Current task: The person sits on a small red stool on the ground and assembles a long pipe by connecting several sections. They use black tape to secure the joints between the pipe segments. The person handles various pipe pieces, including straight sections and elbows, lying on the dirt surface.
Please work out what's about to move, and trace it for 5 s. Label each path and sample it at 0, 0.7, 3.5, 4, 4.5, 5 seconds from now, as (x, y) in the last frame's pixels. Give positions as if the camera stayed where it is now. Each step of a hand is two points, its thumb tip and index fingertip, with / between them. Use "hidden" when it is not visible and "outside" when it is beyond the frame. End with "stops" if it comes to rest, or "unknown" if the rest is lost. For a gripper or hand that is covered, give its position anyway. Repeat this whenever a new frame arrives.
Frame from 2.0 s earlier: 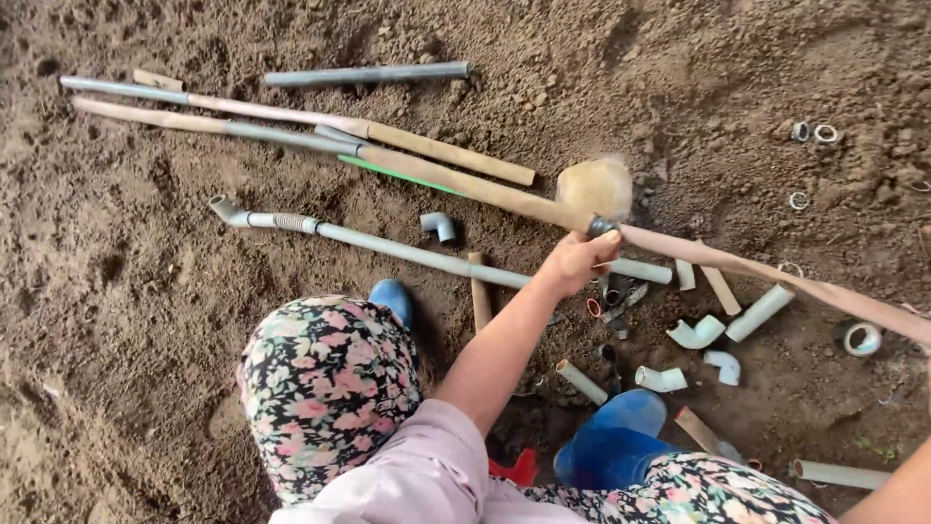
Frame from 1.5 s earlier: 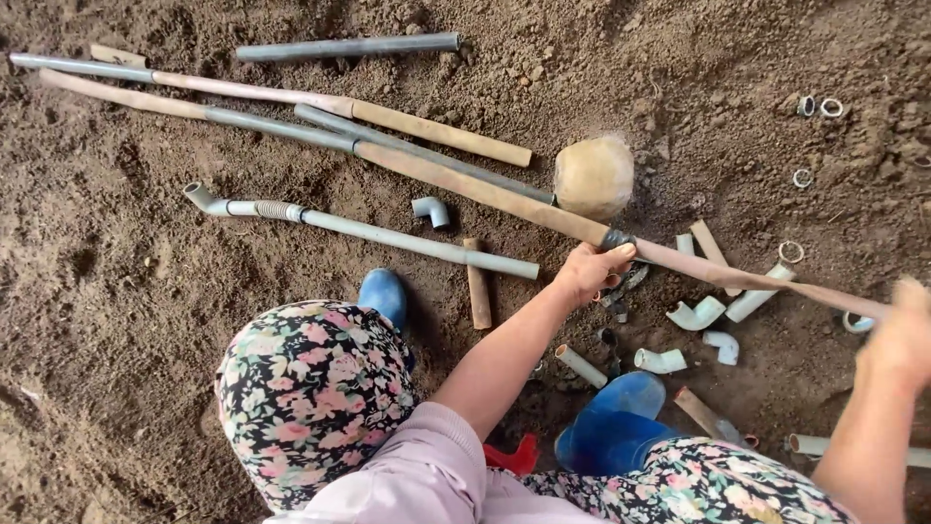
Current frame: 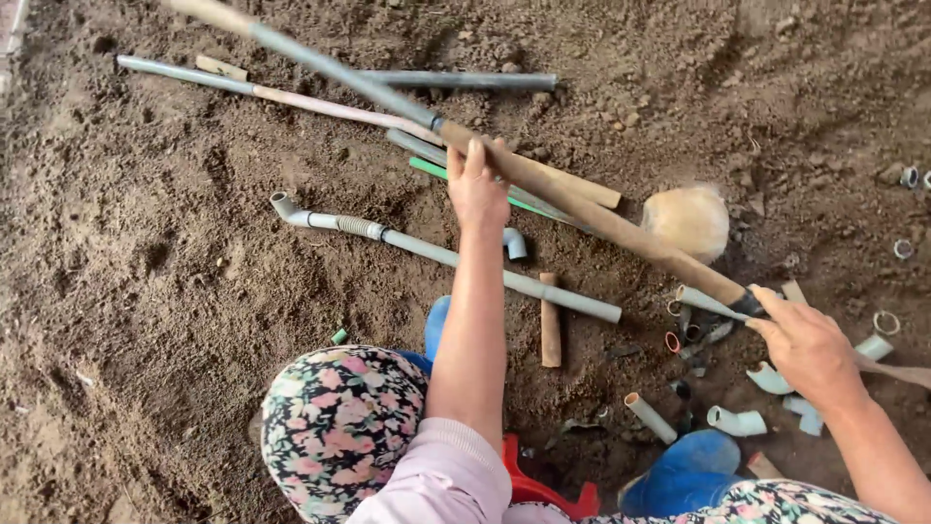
long tan and pink taped pipe: (724, 291) (688, 255) (691, 228) stops
grey pipe with ribbed section and elbow: (436, 253) (436, 253) (436, 253) (436, 253) (436, 253) (459, 267)
left hand: (477, 141)/(464, 129) (531, 201)/(523, 198) (100, 169)/(110, 200) unknown
right hand: (760, 329)/(756, 290) (718, 277)/(716, 254) outside outside (658, 346)/(657, 331) (577, 320)/(578, 298)

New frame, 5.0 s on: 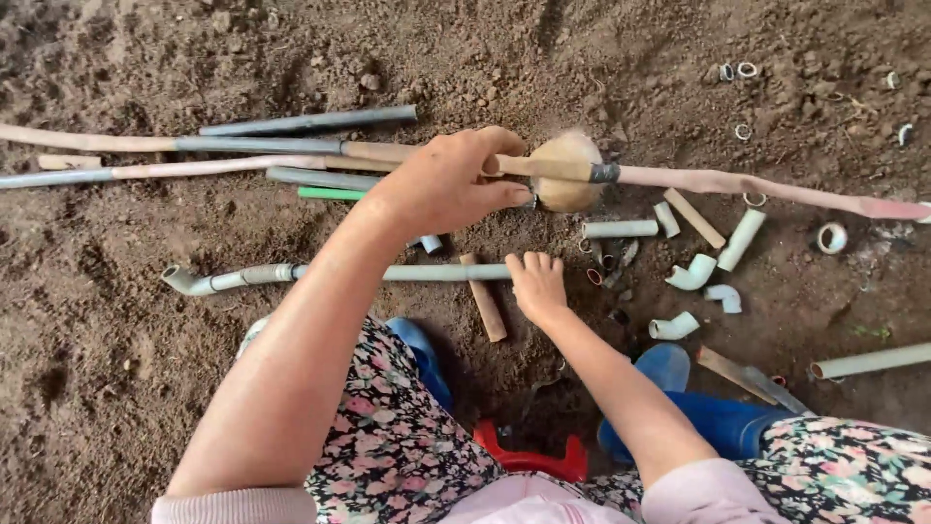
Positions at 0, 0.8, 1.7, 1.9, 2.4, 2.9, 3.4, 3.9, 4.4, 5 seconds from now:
grey pipe with ribbed section and elbow: (393, 272) (311, 195) (368, 201) (370, 161) outside (645, 1) (773, 71) (830, 87) (798, 116) (809, 113)
left hand: (523, 189)/(519, 147) (453, 212)/(449, 167) (400, 148)/(397, 106) (376, 121)/(376, 103) outside outside outside outside outside outside
right hand: (520, 283)/(514, 263) (528, 256)/(525, 241) (549, 241)/(542, 225) (576, 204)/(567, 183) (887, 59)/(898, 49) (772, 162)/(791, 114) (667, 143)/(675, 109) (690, 143)/(699, 120) (689, 155)/(700, 144) (702, 150)/(716, 142)

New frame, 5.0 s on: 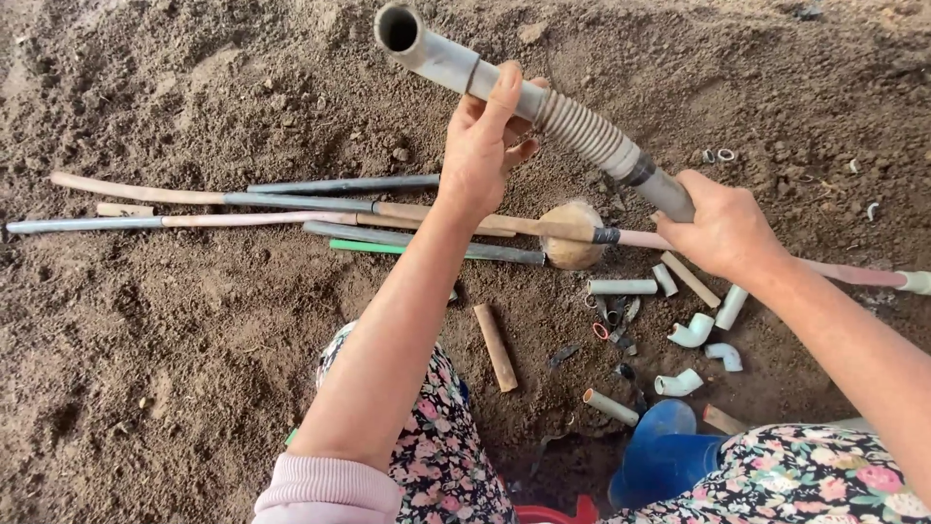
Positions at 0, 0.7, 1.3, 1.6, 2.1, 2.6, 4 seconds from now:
grey pipe with ribbed section and elbow: (655, 185) (628, 176) (547, 138) (546, 146) (552, 168) (620, 174) (630, 247)
left hand: (517, 78)/(525, 83) (581, 126)/(536, 119) (438, 58)/(427, 72) (461, 82)/(421, 77) (369, 99)/(376, 106) (401, 145)/(387, 125) (478, 241)/(478, 211)
right hand: (661, 222)/(671, 216) (632, 209)/(647, 195) (656, 234)/(651, 201) (664, 236)/(654, 200) (675, 227)/(668, 197) (737, 219)/(729, 206) (703, 283)/(716, 283)

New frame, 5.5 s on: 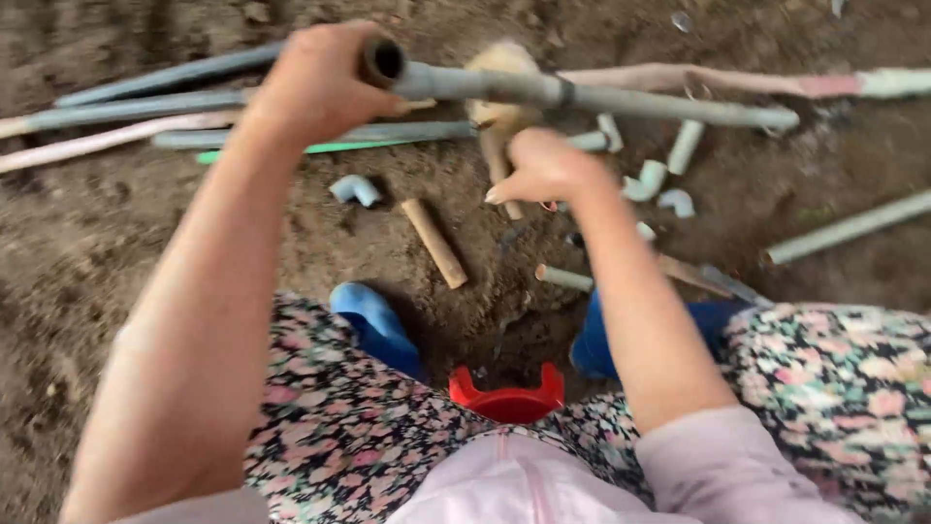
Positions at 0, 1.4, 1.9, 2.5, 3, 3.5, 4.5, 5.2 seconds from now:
grey pipe with ribbed section and elbow: (599, 99) (589, 94) (590, 99) (591, 94) (588, 95) (583, 96) (600, 77) (610, 60)
short thin tan pipe: (500, 175) (516, 231) stops
white elbow fitting: (643, 231) (643, 231) (620, 236) (565, 162) stops
light blue elbow fitting: (676, 201) (676, 201) (676, 201) (676, 201) (655, 200) (604, 172) stops
short grey pipe with orange end: (564, 278) (564, 278) (564, 278) (564, 278) (564, 278) (562, 275) (563, 144) (563, 144)
left hand: (397, 106)/(393, 61) (399, 109)/(389, 54) (399, 115)/(392, 68) (396, 110)/(385, 65) (396, 116)/(389, 69) (397, 113)/(390, 73) (399, 90)/(397, 37) (394, 86)/(393, 29)
right hand: (490, 199)/(512, 189) (645, 161)/(654, 160) (634, 225)/(651, 225) (630, 154)/(641, 155) (658, 205)/(666, 213) (560, 262)/(570, 253) (640, 136)/(650, 134) (632, 120)/(638, 132)

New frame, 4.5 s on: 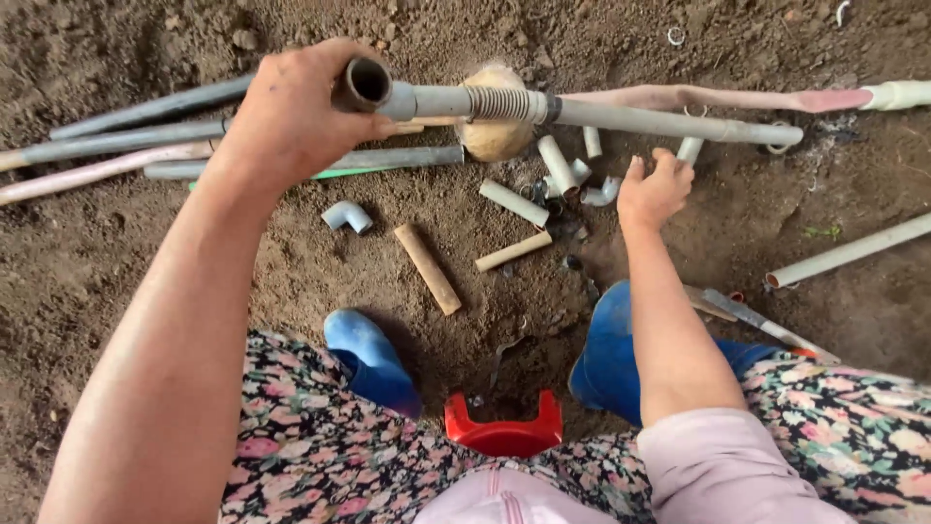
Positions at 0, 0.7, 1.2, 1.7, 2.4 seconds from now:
grey pipe with ribbed section and elbow: (589, 114) (600, 94) (579, 110) (603, 109) (538, 78)
short wide pale green pipe: (689, 148) (691, 149) (655, 187) outside outside
left hand: (385, 129)/(382, 77) (380, 126)/(378, 69) (392, 130)/(384, 82) (409, 74)/(391, 25) (432, 69)/(404, 13)
right hand: (638, 158)/(649, 155) (629, 142)/(635, 154) (653, 175)/(671, 196) outside outside

